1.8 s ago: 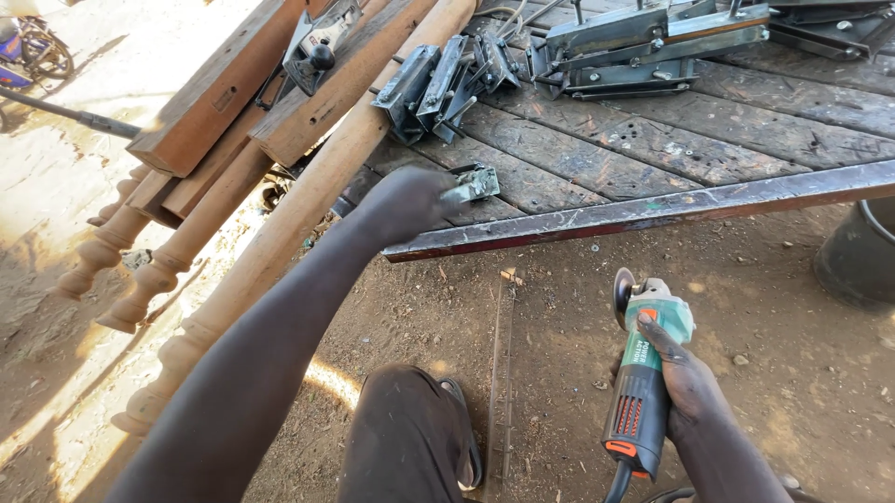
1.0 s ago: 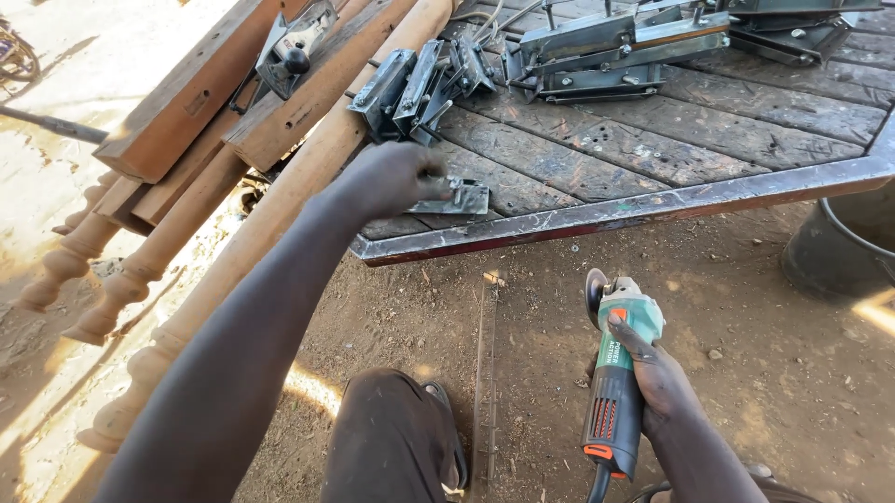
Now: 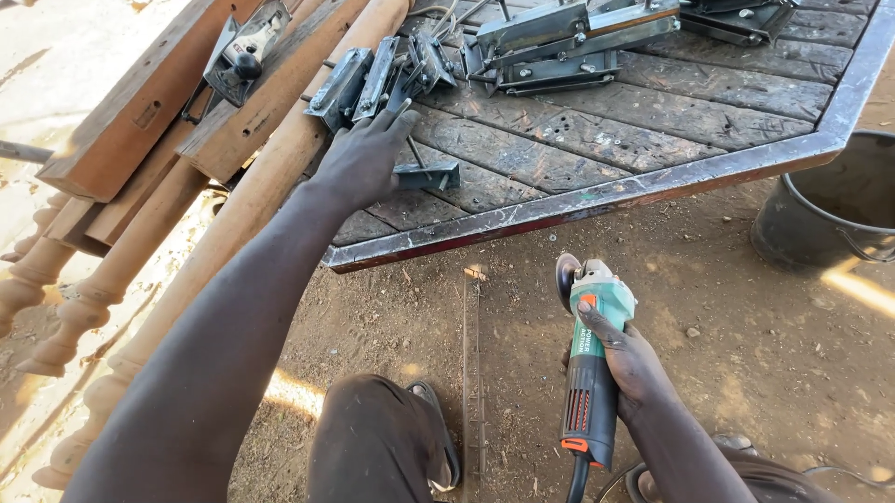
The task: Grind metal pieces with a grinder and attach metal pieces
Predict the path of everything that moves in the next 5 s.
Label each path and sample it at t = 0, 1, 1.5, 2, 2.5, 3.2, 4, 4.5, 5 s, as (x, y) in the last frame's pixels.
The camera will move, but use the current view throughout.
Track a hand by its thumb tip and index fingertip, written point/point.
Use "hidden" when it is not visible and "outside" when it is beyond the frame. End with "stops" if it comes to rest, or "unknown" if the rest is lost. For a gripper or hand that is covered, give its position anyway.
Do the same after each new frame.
green and black angle grinder: (593, 352) (625, 338) (625, 342) (621, 355) (606, 357) (595, 350) (602, 333) stops
steel angle bracket with bolts: (531, 31) (531, 31) (515, 32) (489, 373) (500, 300) (519, 302) (530, 320) stops
flat metal strap with two bolts: hidden hidden hidden hidden (514, 292) (537, 328) (541, 365) stops
left hand: (389, 176)/(417, 110) (535, 3)/outside outside (474, 305)/(496, 333) (474, 262)/(485, 289) (510, 259)/(521, 277) (531, 269)/(537, 297) (531, 269)/(536, 300) (533, 276)/(538, 306)
right hand: (582, 308)/(586, 312) (620, 298)/(617, 304) (622, 296)/(617, 310) (611, 312)/(619, 327) (594, 320)/(605, 323) (573, 323)/(589, 317) (564, 317)/(613, 316) stops

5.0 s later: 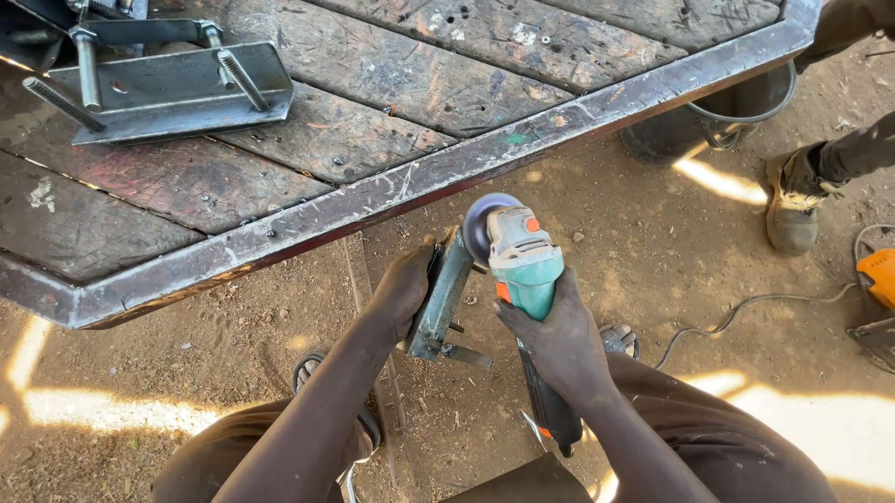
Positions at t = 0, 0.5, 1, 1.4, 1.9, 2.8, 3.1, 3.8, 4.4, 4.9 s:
steel angle bracket with bolts: (439, 293) (442, 293) (440, 293) (427, 272) (437, 285) (435, 280) (448, 299) (447, 294) (447, 293) (457, 274)
flat metal strap with two bolts: (466, 355) (466, 353) (478, 346) (464, 316) (451, 322) (426, 334) hidden hidden hidden hidden
left hand: (435, 238)/(449, 276) (435, 239)/(451, 272) (431, 239)/(444, 272) (408, 220)/(427, 253) (437, 236)/(433, 290) (420, 218)/(457, 273) (429, 243)/(456, 278) (429, 222)/(460, 261) (429, 223)/(457, 261) (442, 229)/(446, 293)
right hand: (489, 300)/(539, 278) (490, 297)/(542, 277) (493, 310)/(539, 279) (486, 317)/(530, 281) (507, 290)/(556, 270) (509, 299)/(554, 276) (510, 298)/(554, 279) (508, 299)/(553, 277) (511, 301)/(558, 277) (502, 298)/(553, 277)

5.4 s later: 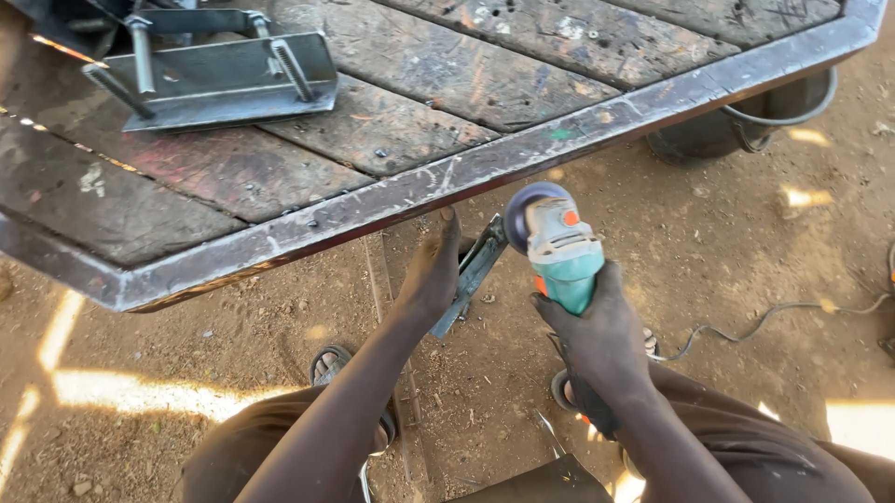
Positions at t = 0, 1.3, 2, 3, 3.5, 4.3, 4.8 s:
green and black angle grinder: (573, 296) (566, 299) (556, 311) (542, 325) (543, 327) (549, 325) (551, 318)
steel angle bracket with bolts: (471, 274) (470, 255) (467, 251) (437, 233) (437, 230) (419, 240) (429, 244)
left hand: (444, 211)/(482, 246) (418, 202)/(449, 215) (388, 216)/(454, 209) (380, 195)/(428, 197) (383, 195)/(426, 200) (390, 193)/(426, 204) (401, 198)/(434, 211)
right hand: (531, 295)/(584, 273) (520, 290)/(575, 265) (518, 317)/(562, 286) (514, 345)/(542, 301) (509, 346)/(554, 292) (516, 335)/(547, 296) (518, 329)/(558, 303)

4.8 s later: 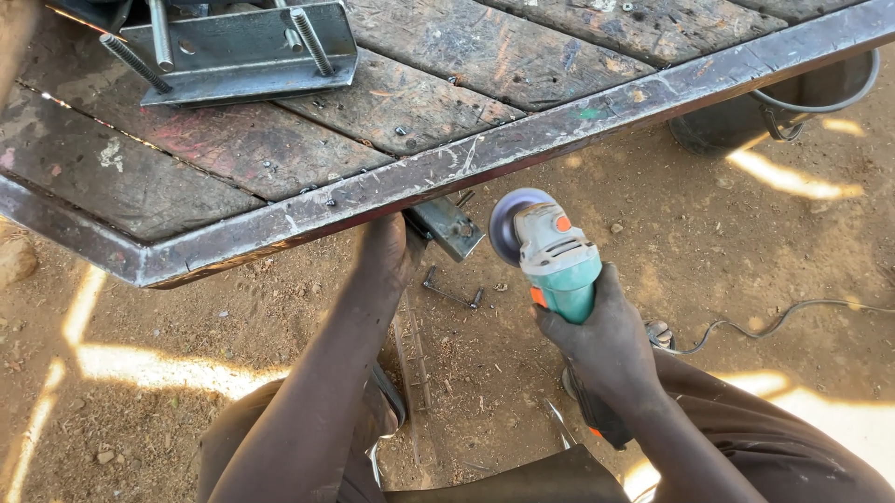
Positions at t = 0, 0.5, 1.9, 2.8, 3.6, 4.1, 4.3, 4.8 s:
green and black angle grinder: (569, 303) (566, 307) (548, 320) (591, 297) (598, 282) (593, 290) (585, 295) (593, 293)
steel angle bracket with bolts: (446, 225) (443, 222) (445, 214) (459, 244) (476, 261) (464, 249) (462, 234) (452, 240)
left hand: (418, 177)/(451, 192) (424, 179)/(452, 197) (437, 184)/(455, 208) (451, 203)/(462, 231) (480, 203)/(487, 241) (451, 195)/(450, 210) (435, 195)/(426, 205) (455, 229)/(444, 227)
right hand: (535, 313)/(577, 288) (534, 316)/(577, 280) (520, 343)/(547, 297) (543, 288)/(590, 257) (551, 280)/(592, 241) (546, 276)/(591, 252) (534, 284)/(588, 261) (542, 273)/(594, 257)

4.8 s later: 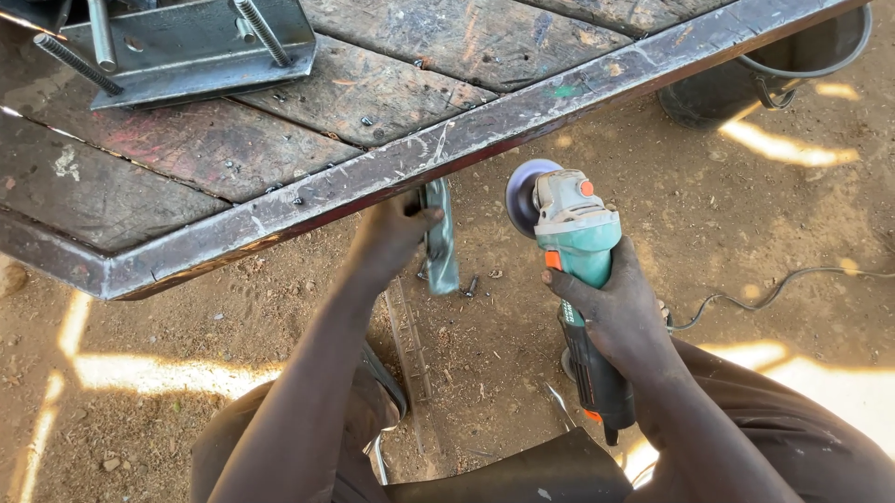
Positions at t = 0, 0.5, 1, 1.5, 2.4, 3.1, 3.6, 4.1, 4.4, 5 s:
green and black angle grinder: (583, 282) (603, 278) (595, 279) (582, 268) (592, 277) (592, 282) (582, 295) (585, 290) (588, 287) (626, 275)
steel angle bracket with bolts: (439, 235) (484, 278) (474, 244) (476, 246) (490, 247) (499, 250) (485, 260) (481, 254) (476, 245) (486, 219)
left hand: (442, 224)/(431, 222) (482, 286)/(476, 261) (478, 267)/(476, 237) (482, 259)/(484, 231) (462, 191)/(491, 221) (496, 258)/(507, 230) (488, 249)/(500, 223) (484, 249)/(496, 220) (476, 246)/(491, 218) (465, 238)/(481, 212)
right hand: (530, 266)/(584, 245) (549, 254)/(598, 237) (542, 261)/(595, 242) (547, 272)/(595, 245) (549, 261)/(595, 238) (549, 258)/(586, 235) (538, 292)/(566, 253) (551, 287)/(578, 249) (550, 288)/(581, 249) (589, 252)/(628, 229)

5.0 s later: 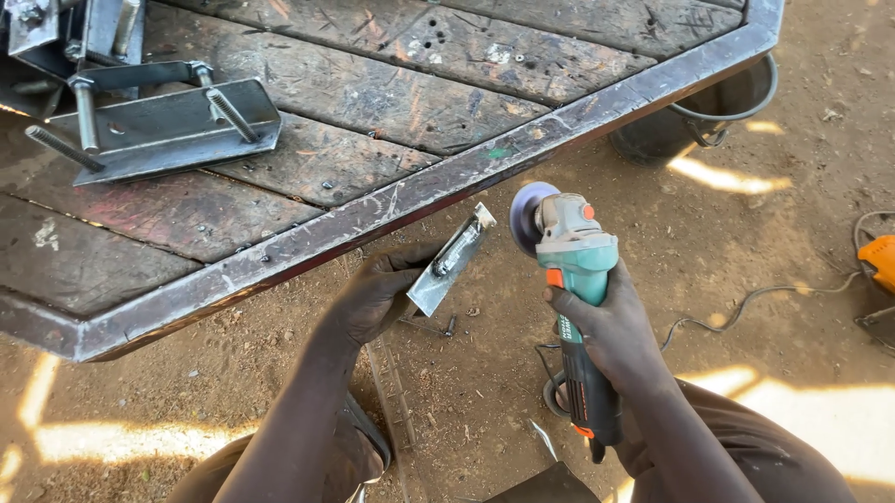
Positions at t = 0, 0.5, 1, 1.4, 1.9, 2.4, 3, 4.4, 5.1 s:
green and black angle grinder: (579, 305) (574, 301) (575, 298) (569, 299) (607, 316) (773, 376) (536, 65) (524, 36) (524, 36)
steel angle bracket with bolts: (450, 260) (451, 263) (464, 295) (458, 288) (427, 260) (438, 271) (464, 294) (427, 289) (438, 286)
left hand: (431, 278)/(445, 254) (422, 279)/(442, 252) (442, 300)/(465, 275) (433, 291)/(456, 266) (410, 263)/(426, 250) (421, 263)/(436, 274) (455, 273)/(466, 297) (429, 278)/(427, 289) (436, 270)/(437, 263)
right hand: (543, 286)/(578, 262) (530, 287)/(576, 264) (536, 292)/(581, 268) (533, 284)/(573, 264) (599, 280)/(592, 280) (772, 432)/(722, 331) (524, 108)/(502, 13) (480, 337)/(486, 330) (447, 349)/(443, 346)

